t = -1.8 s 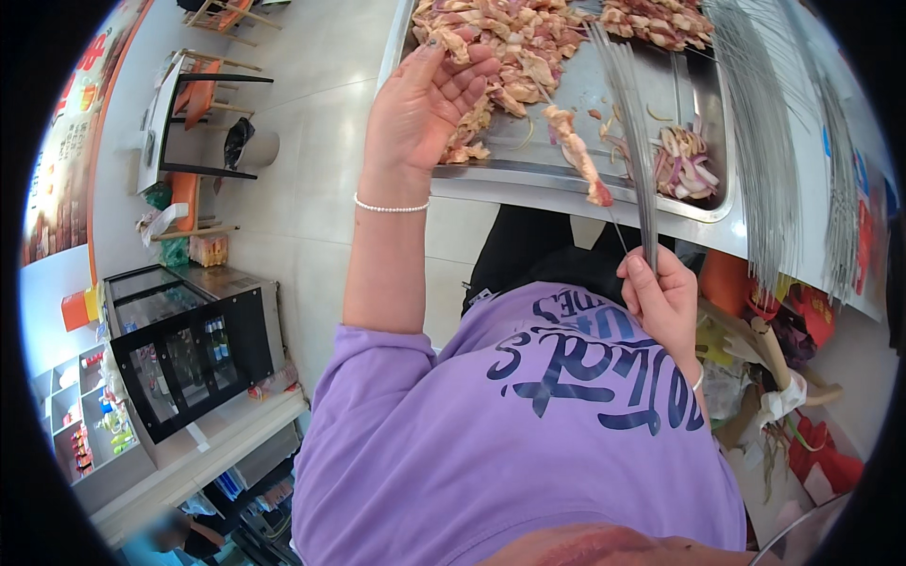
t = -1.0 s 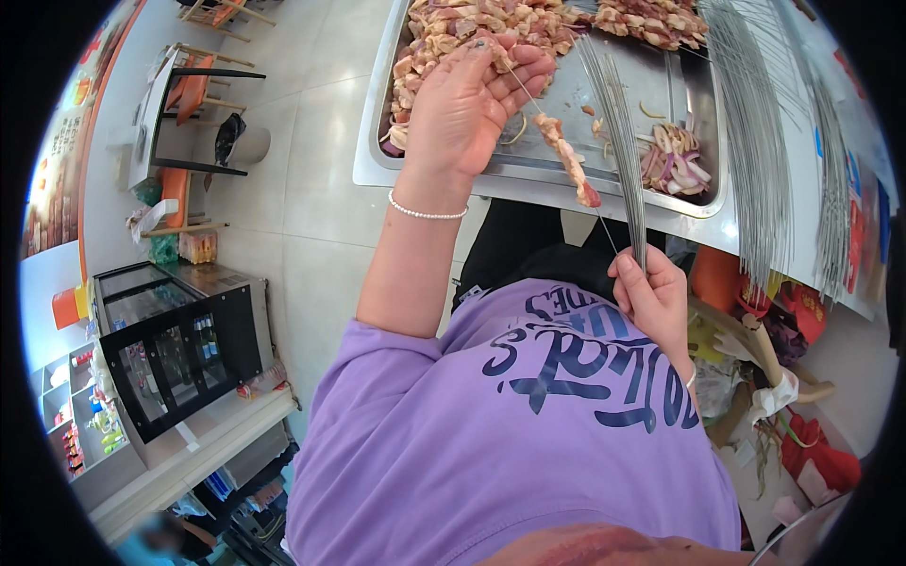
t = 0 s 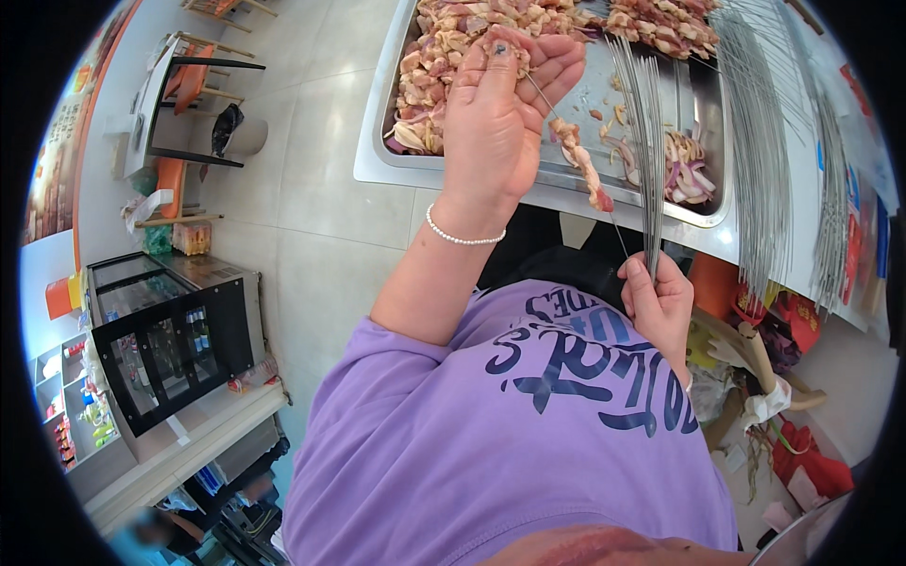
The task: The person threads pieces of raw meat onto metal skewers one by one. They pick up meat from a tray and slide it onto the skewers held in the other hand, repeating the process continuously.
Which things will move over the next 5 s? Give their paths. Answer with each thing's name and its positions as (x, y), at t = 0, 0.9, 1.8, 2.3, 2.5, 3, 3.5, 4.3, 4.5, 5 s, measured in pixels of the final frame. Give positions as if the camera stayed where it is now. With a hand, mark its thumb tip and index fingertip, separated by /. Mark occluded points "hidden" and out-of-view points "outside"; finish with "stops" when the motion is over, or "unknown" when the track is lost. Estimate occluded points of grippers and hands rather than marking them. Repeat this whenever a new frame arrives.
bundle of metal skewers: (650, 158) (664, 148) (657, 154) (664, 139) (668, 131) (679, 141) (682, 146) (682, 150) (677, 147) (672, 147)
metal meat skewer: (583, 164) (585, 163) (585, 169) (596, 152) (606, 141) (622, 142) (625, 143) (623, 147) (618, 142) (613, 145)
piece of raw meat: (512, 55) (529, 83) (525, 79) (559, 81) (576, 71) (599, 83) (604, 82) (602, 83) (597, 83) (589, 84)
left hand: (499, 40)/(527, 48) (514, 69)/(536, 66) (511, 68)/(536, 61) (551, 83)/(580, 69) (511, 69)/(540, 52) (483, 76)/(487, 67) (502, 103)/(497, 97) (499, 85)/(501, 74) (471, 76)/(473, 67) (499, 73)/(499, 61)
right hand: (631, 261)/(625, 273) (634, 259)/(627, 267) (635, 263)/(627, 273) (636, 252)/(628, 262) (643, 252)/(633, 263) (654, 253)/(645, 262) (657, 254)/(647, 264) (655, 260)/(646, 267) stops

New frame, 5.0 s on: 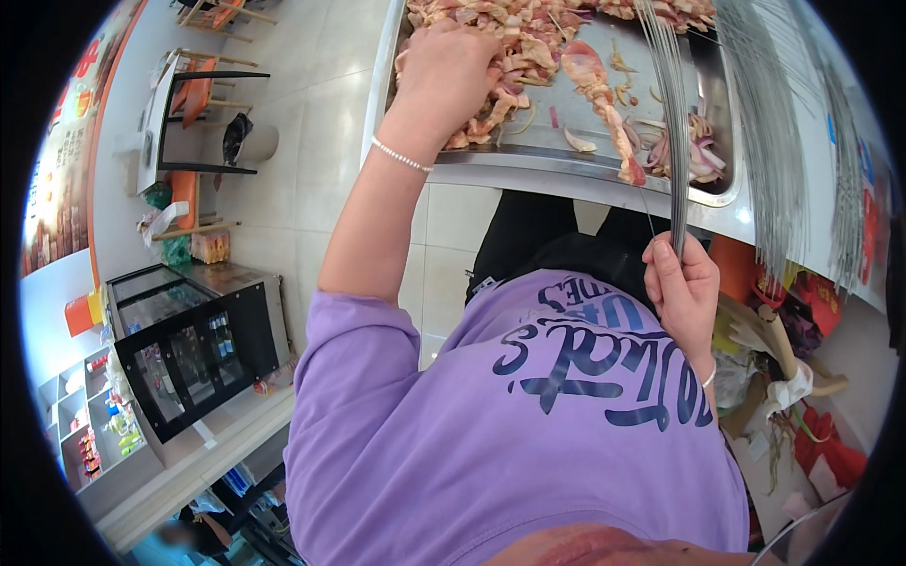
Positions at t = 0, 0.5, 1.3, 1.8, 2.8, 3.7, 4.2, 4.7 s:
bundle of metal skewers: (675, 125) (648, 133) (650, 133) (653, 137) (656, 138) (651, 123) (658, 89) (681, 97)
metal meat skewer: (614, 126) (576, 131) (582, 135) (587, 135) (581, 135) (581, 138) (591, 104) (579, 91)
piece of raw meat: (583, 65) (544, 82) (550, 83) (556, 87) (549, 89) hidden hidden hidden
piece of raw meat: hidden (458, 38) (495, 35) (514, 46) (522, 50) (530, 44) (534, 36) (538, 29)
left hand: (493, 62)/(492, 51) (454, 38)/(469, 24) (480, 31)/(494, 18) (497, 42)/(525, 29) (509, 47)/(539, 46) (519, 40)/(551, 61) (527, 45)/(588, 52) (505, 31)/(562, 27)
right hand: (660, 243)/(650, 252) (646, 243)/(638, 257) (646, 247)/(639, 262) (647, 244)/(640, 259) (643, 242)/(637, 255) (637, 234)/(630, 246) (648, 211)/(642, 223) (664, 206)/(661, 214)

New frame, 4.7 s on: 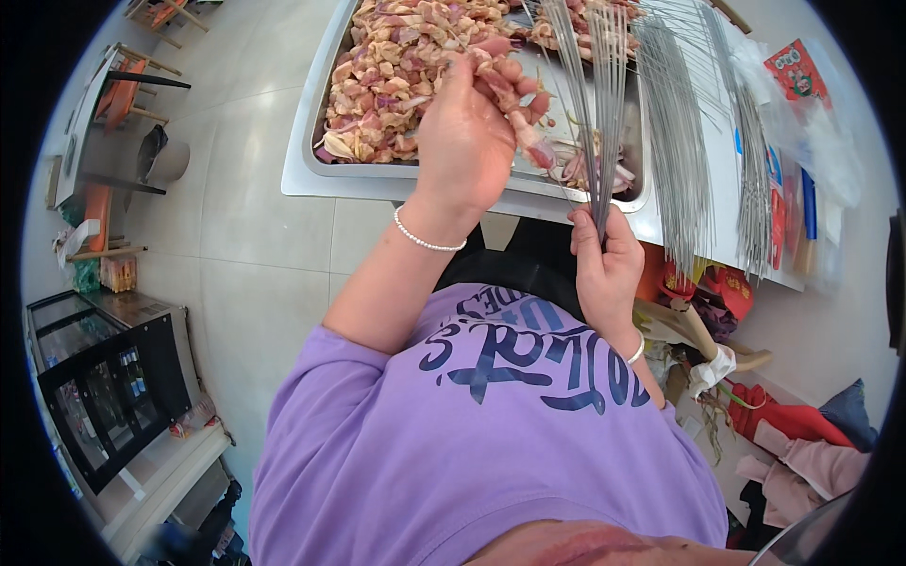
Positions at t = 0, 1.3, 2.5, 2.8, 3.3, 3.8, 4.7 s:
bundle of metal skewers: (600, 120) (796, 147) (581, 136) (581, 142) (587, 147) (603, 152) (596, 159)
piece of raw meat: hidden hidden (413, 40) (418, 35) (434, 61) (440, 65) (469, 85)
left hand: (454, 53)/(506, 54) (331, 71)/(346, 54) (396, 30)/(425, 31) (413, 33)/(434, 29) (419, 50)/(448, 43) (421, 54)/(443, 51) (452, 75)/(475, 72)
right hand: (581, 215)/(578, 223) (734, 154)/(708, 144) (574, 246)/(560, 254) (571, 246)/(563, 257) (578, 248)/(572, 259) (576, 251)/(588, 269) (564, 255)/(577, 272)

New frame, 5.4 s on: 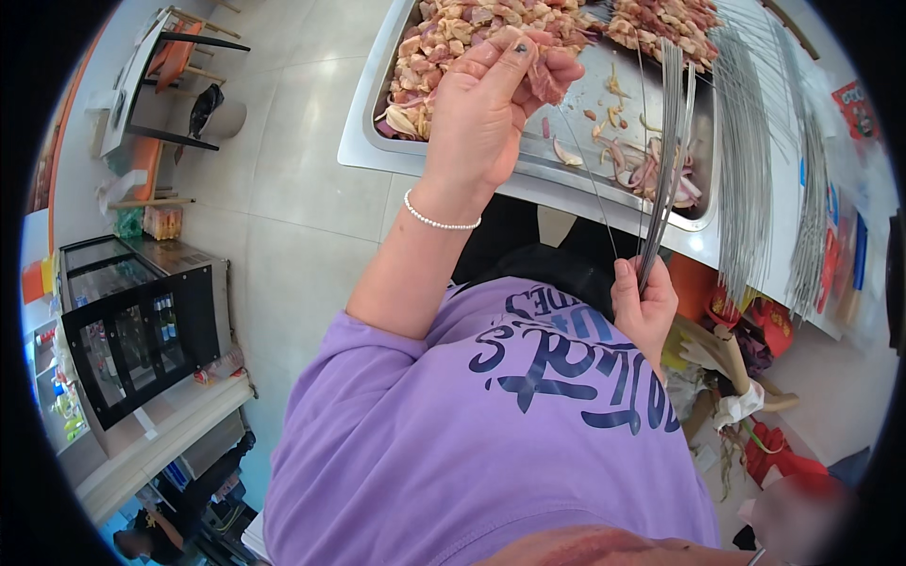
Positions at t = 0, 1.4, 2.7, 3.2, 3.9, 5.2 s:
bundle of metal skewers: (674, 163) (677, 160) (691, 152) (667, 141) (675, 154) (643, 150)
metal meat skewer: (585, 166) (591, 161) (636, 146) (615, 163) (619, 155) (575, 162)
piece of raw meat: (539, 74) (560, 101) (631, 109) (624, 118) (614, 130) (570, 155)
piece of raw meat: hidden hidden hidden hidden (502, 117) (498, 44)
left hand: (520, 41)/(549, 43) (537, 68)/(565, 73) (593, 124)/(607, 103) (614, 102)/(631, 113) (486, 107)/(474, 113) (504, 52)/(532, 47)
right hand: (618, 263)/(624, 279) (624, 265)/(623, 279) (651, 231)/(641, 239) (631, 239)/(624, 248) (643, 244)/(635, 256) (615, 259)/(613, 268)

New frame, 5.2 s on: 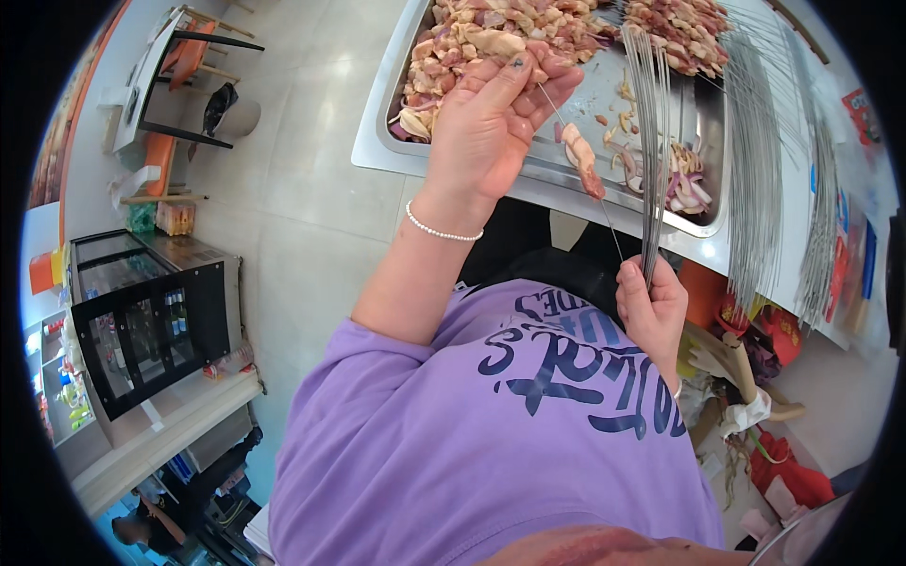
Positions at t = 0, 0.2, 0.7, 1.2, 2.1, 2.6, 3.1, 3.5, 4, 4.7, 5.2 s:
bundle of metal skewers: (654, 156) (659, 161) (661, 161) (678, 164) (671, 163) (673, 161) (673, 145) (642, 138) (686, 139) (704, 158) (708, 167)
metal meat skewer: (586, 167) (590, 175) (587, 177) (598, 179) (598, 181) (600, 179) (597, 160) (576, 152) (616, 147) (639, 147) (652, 152)
piece of raw meat: (582, 160) (588, 167) (586, 170) (597, 171) (600, 179) (601, 178) (599, 160) (578, 158) (620, 161) (644, 173) (653, 173)
piece of raw meat: (510, 50) (518, 59) (519, 63) (531, 73) (548, 80) (552, 87) (572, 95) (546, 81) (593, 87) (628, 93) (642, 92)
left hand: (516, 57)/(543, 53) (504, 54)/(537, 51) (501, 54)/(530, 52) (515, 66)/(542, 64) (524, 69)/(553, 71) (535, 74)/(562, 78) (554, 83)/(580, 92) (532, 56)/(564, 60) (558, 84)/(550, 51) (495, 117)/(492, 109) (525, 93)/(528, 83)
right hand: (624, 264)/(622, 273) (627, 269)/(625, 278) (625, 268)/(622, 278) (631, 271)/(628, 279) (632, 274)/(629, 282) (633, 277)/(630, 284) (630, 260)/(626, 268) (613, 244)/(609, 254) (641, 247)/(635, 256) (653, 254)/(647, 258) (660, 254)/(653, 258)

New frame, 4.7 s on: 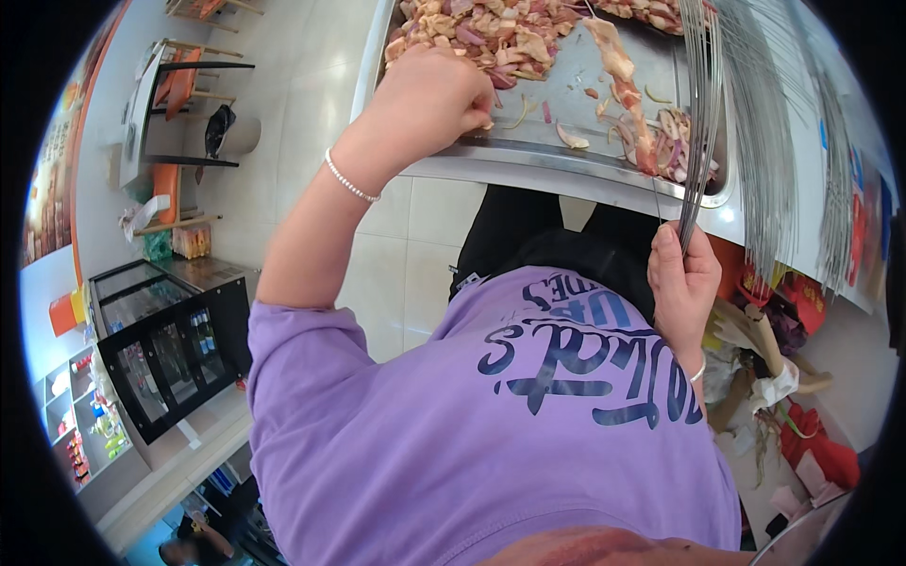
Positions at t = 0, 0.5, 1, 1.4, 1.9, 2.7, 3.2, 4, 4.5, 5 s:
bundle of metal skewers: (705, 120) (711, 130) (709, 131) (717, 135) (720, 141) (729, 143) (757, 135) (743, 136) (759, 123) (751, 120)
metal meat skewer: (634, 116) (648, 120) (645, 118) (654, 119) (660, 124) (672, 127) (701, 119) (685, 115) (706, 106) (697, 108)
piece of raw meat: (643, 143) (653, 143) (651, 142) (659, 141) (663, 143) (674, 145) (701, 148) (687, 144) (706, 140) (697, 139)
piece of raw meat: (614, 59) (629, 57) (622, 53) (633, 51) (641, 56) (657, 58) (692, 54) (677, 51) (698, 44) (688, 45)
red onion slice: hidden hidden hidden hidden hidden (458, 28) (658, 148) hidden hidden hidden
left hand: (479, 104)/(475, 97) (506, 75)/(508, 64) (512, 105)/(527, 97) (468, 55)/(488, 45) (469, 44)/(482, 42) (451, 16)/(467, 12) (637, 162)/(662, 144) (532, 49)/(546, 35) (391, 117)/(399, 90) (390, 98)/(388, 88)
right hand: (662, 230)/(656, 235) (669, 228)/(662, 233) (669, 231)/(663, 236) (674, 232)/(666, 236) (677, 235)/(669, 239) (684, 236)/(674, 241) (699, 235)/(688, 240) (691, 232)/(680, 237) (700, 230)/(689, 229) (695, 230)/(683, 231)

